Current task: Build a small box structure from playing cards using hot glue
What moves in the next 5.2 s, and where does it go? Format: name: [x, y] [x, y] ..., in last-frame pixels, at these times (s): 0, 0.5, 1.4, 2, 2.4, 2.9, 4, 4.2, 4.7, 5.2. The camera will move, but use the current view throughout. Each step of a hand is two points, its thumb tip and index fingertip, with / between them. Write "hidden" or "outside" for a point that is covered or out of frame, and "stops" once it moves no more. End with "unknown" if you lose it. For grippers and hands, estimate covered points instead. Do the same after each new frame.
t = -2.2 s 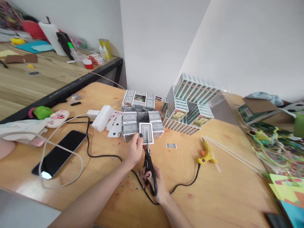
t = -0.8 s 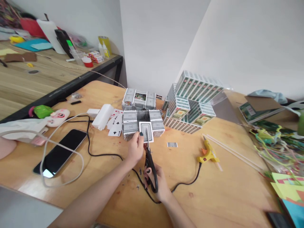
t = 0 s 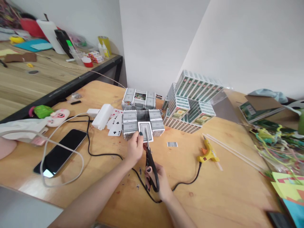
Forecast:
black-handled scissors: [150, 160] [149, 161] [149, 162] [152, 160] [156, 160] [157, 159] [174, 145] [171, 146] stops
gray-backed playing card: [145, 132] [145, 132] [144, 132] [148, 137] [152, 143] [152, 143] [151, 144] [152, 144] [162, 145] [162, 157]
left hand: [141, 135]/[140, 142] [141, 135]/[140, 142] [139, 130]/[137, 139] [143, 135]/[140, 143] [149, 139]/[146, 147] [150, 140]/[146, 148] [150, 140]/[147, 150] [151, 140]/[148, 150] [152, 147]/[152, 156] [129, 126]/[123, 113]
right hand: [147, 166]/[147, 174] [147, 166]/[147, 173] [147, 170]/[147, 176] [152, 168]/[148, 173] [153, 166]/[150, 171] [153, 164]/[150, 170] [172, 152]/[174, 153] [173, 153]/[174, 151] [165, 155]/[163, 155] [170, 154]/[168, 155]

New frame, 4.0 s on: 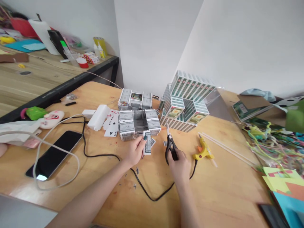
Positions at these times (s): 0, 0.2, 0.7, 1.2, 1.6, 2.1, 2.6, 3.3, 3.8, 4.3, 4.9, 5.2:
playing card box with dark open middle: [139, 124] [139, 124] [139, 124] [139, 123] [141, 124] [141, 127] [135, 127] [138, 134] [138, 136] [141, 137] [144, 137] [144, 137]
gray-backed playing card: [147, 143] [148, 143] [158, 144] [159, 155] [159, 155] [164, 157] [142, 121] [159, 114] [152, 133] [147, 129] [140, 133] [142, 132]
left hand: [147, 139]/[144, 149] [147, 139]/[144, 149] [148, 146]/[149, 155] [125, 126]/[119, 114] [123, 127]/[124, 113] [123, 124]/[123, 111] [124, 122]/[124, 111] [113, 120]/[118, 124] [124, 118]/[133, 114] [131, 122]/[134, 113] [136, 125]/[141, 118] [135, 125]/[141, 119]
right hand: [168, 150]/[170, 152] [170, 151]/[171, 150] [161, 153]/[160, 153] [166, 152]/[165, 153] [166, 151]/[164, 149] [166, 150]/[165, 149] [145, 117]/[146, 114] [159, 110]/[163, 108] [152, 127]/[154, 129] [149, 122]/[150, 122] [142, 130]/[142, 130] [144, 129]/[145, 129]

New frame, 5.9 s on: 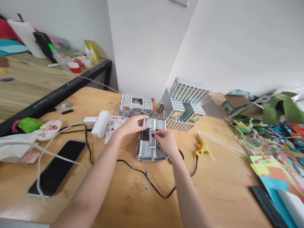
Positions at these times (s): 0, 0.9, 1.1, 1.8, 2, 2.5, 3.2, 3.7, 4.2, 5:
gray-backed playing card: [152, 138] [149, 137] [149, 137] [149, 135] [147, 134] stops
right hand: [155, 137]/[153, 135] [154, 136]/[150, 135] [154, 136]/[149, 134] [154, 134]/[150, 133] [153, 132]/[150, 130] [149, 133]/[150, 131] [149, 133]/[150, 131] [148, 136]/[148, 133] stops

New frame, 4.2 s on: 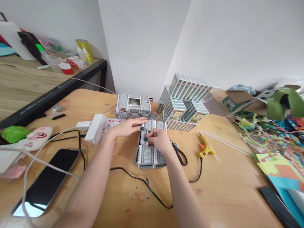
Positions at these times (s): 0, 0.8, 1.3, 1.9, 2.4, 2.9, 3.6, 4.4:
gray-backed playing card: [143, 137] [144, 138] [144, 137] [144, 139] [137, 142] stops
gray-backed playing card strip: hidden hidden hidden hidden [166, 148] [164, 148] [166, 164] [172, 141]
left hand: [143, 127]/[149, 121] [142, 128]/[149, 122] [142, 127]/[148, 122] [147, 133]/[140, 119] [140, 133]/[136, 122] [123, 137]/[125, 137] [128, 150]/[129, 147] [142, 158]/[143, 153]
right hand: [148, 140]/[148, 137] [148, 140]/[147, 137] [155, 134]/[155, 134] [191, 169]/[190, 172] [166, 154]/[164, 143] [164, 160]/[158, 153] [165, 156]/[164, 153] [179, 142]/[177, 144]

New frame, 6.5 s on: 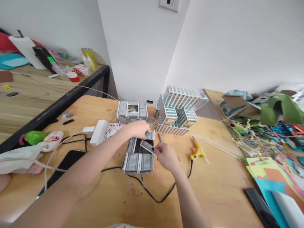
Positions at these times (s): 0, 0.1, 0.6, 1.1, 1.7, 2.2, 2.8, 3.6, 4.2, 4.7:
right hand: [156, 150]/[155, 153] [158, 153]/[158, 157] [156, 155]/[158, 159] [156, 152]/[158, 155] [152, 148]/[155, 151] stops

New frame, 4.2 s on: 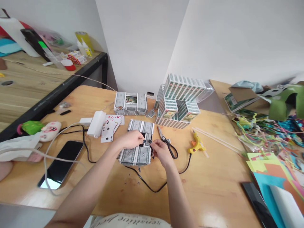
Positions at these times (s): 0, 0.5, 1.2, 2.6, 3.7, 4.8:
yellow hot glue gun: [197, 144] [197, 144] [197, 144] [198, 149] [164, 148] [153, 149]
left hand: [142, 143]/[139, 146] [143, 143]/[140, 147] [131, 128]/[132, 129] [150, 156]/[148, 139] unknown
right hand: [150, 142]/[153, 146] [150, 141]/[153, 146] [150, 143]/[153, 147] [192, 155]/[195, 152] [160, 150]/[161, 149] [155, 150]/[156, 152]

